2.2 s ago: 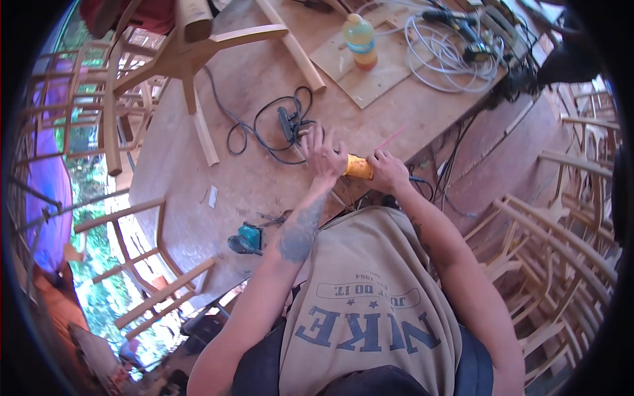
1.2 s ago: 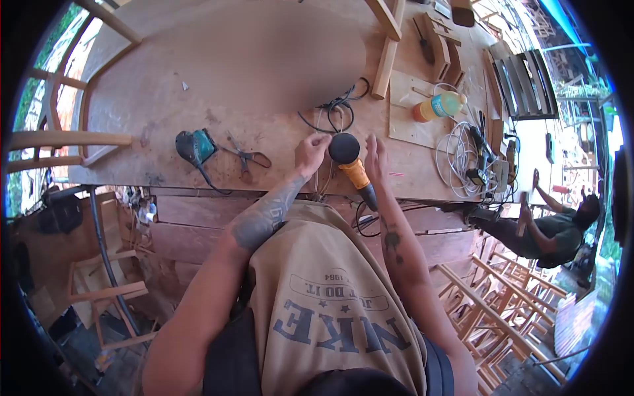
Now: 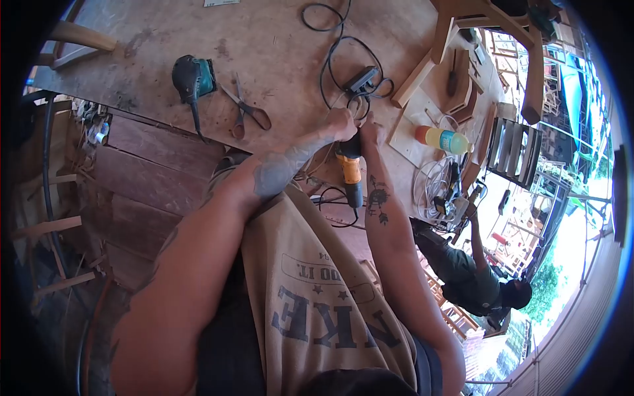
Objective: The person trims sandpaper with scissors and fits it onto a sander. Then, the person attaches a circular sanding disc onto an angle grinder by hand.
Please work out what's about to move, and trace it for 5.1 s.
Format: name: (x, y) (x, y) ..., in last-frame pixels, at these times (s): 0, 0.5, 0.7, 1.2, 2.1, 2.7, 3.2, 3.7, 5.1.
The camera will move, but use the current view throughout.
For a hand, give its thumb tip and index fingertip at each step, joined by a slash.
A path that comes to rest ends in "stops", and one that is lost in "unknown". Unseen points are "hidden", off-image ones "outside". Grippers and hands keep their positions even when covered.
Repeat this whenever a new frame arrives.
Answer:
yellow angle grinder: (351, 168) (349, 169) (349, 169) (348, 169) (349, 171) (347, 179) (349, 182) (355, 170) (434, 256)
black round sanding disc: (352, 145) (342, 138) (343, 137) (342, 138) (341, 141) hidden hidden (365, 154) (432, 283)
left hand: (362, 124)/(350, 122) (348, 148)/(343, 140) (347, 148)/(342, 140) (351, 146)/(342, 139) (347, 154)/(340, 141) (316, 178)/(323, 164) (320, 159)/(319, 148) (351, 159)/(376, 135) (412, 282)/(412, 259)
right hand: (370, 109)/(366, 126) (342, 106)/(348, 117) (347, 101)/(351, 112) (333, 101)/(341, 111) (351, 113)/(353, 113) (325, 135)/(341, 109) (330, 134)/(362, 106) (341, 183)/(361, 171) (393, 231)/(421, 233)

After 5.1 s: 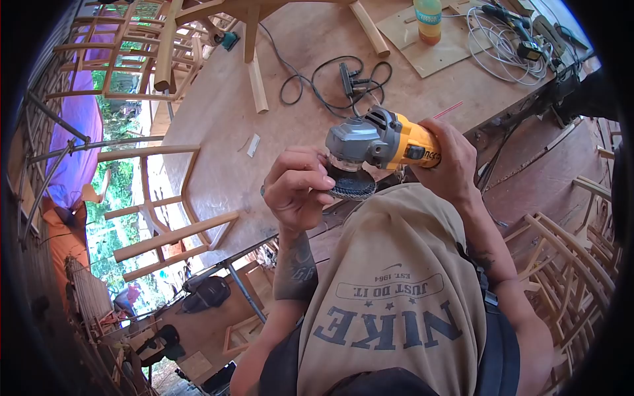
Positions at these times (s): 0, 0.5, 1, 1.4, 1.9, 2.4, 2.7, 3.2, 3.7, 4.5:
yellow angle grinder: (391, 142) (401, 143) (406, 146) (404, 147) (414, 156) (422, 155) (433, 133) (457, 90) (456, 97) (456, 97)
black round sanding disc: (350, 183) (358, 177) (360, 172) (361, 171) (367, 161) (386, 143) (402, 114) (436, 69) (431, 74) (431, 74)
left hand: (335, 202)/(327, 181) (363, 199)/(350, 171) (381, 192)/(358, 175) (383, 179)/(366, 171) (382, 150)/(368, 143) (380, 134)/(370, 121) (366, 123)/(357, 116) (342, 233)/(338, 231) (313, 237)/(310, 236) (293, 318)/(295, 316)
right hand: (413, 153)/(423, 125) (427, 166)/(430, 131) (437, 168)/(441, 140) (439, 168)/(440, 142) (439, 183)/(439, 152) (439, 182)/(438, 151) (447, 158)/(442, 134) (466, 105)/(464, 94) (414, 133)/(421, 116) (267, 205)/(257, 188)

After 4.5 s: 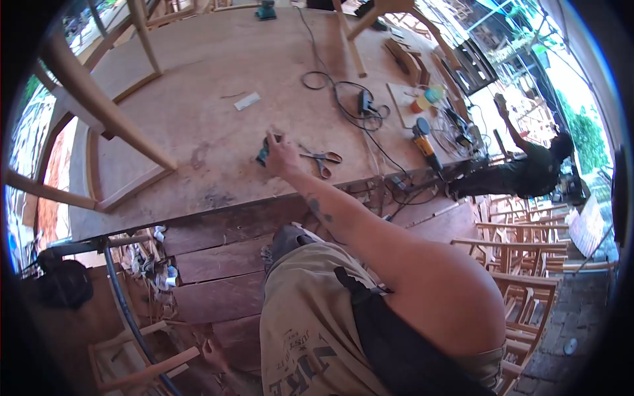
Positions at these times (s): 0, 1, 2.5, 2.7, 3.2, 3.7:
teal palm sander: (269, 150) (271, 156) (111, 190) (121, 184) (166, 156) (143, 158)
wooden chair frame: (94, 114) (76, 129) (108, 100) stops
left hand: (209, 339)/(208, 338) (122, 77)/(112, 77) (83, 191)/(73, 177) (89, 179)/(77, 162) (57, 212)/(56, 196) (48, 212)/(48, 207)
right hand: (270, 155)/(269, 132) (269, 157)/(265, 132) (93, 184)/(113, 142) (109, 174)/(127, 138) (155, 152)/(166, 134) (139, 154)/(151, 135)

